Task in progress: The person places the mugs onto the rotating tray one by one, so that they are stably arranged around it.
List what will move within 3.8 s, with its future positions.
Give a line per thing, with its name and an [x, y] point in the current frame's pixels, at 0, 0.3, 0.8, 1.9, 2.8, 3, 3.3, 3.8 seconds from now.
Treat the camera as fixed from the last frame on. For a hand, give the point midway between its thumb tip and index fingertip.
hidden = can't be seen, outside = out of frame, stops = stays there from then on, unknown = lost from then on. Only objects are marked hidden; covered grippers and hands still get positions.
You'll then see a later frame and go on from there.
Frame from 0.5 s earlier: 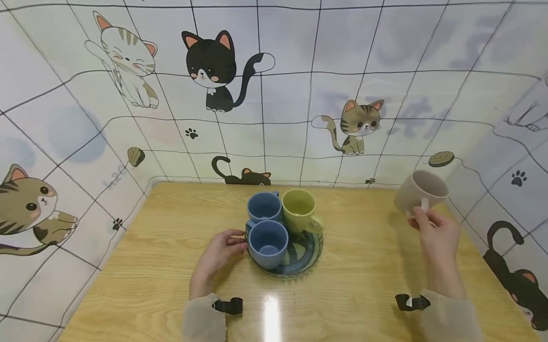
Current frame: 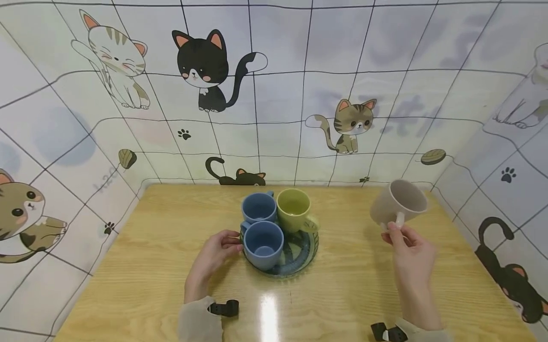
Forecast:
beige mug: [398, 204] [383, 209] [350, 220] [317, 227] [307, 230] stops
right hand: [392, 224] [378, 231] [347, 247] [313, 255] [302, 258] stops

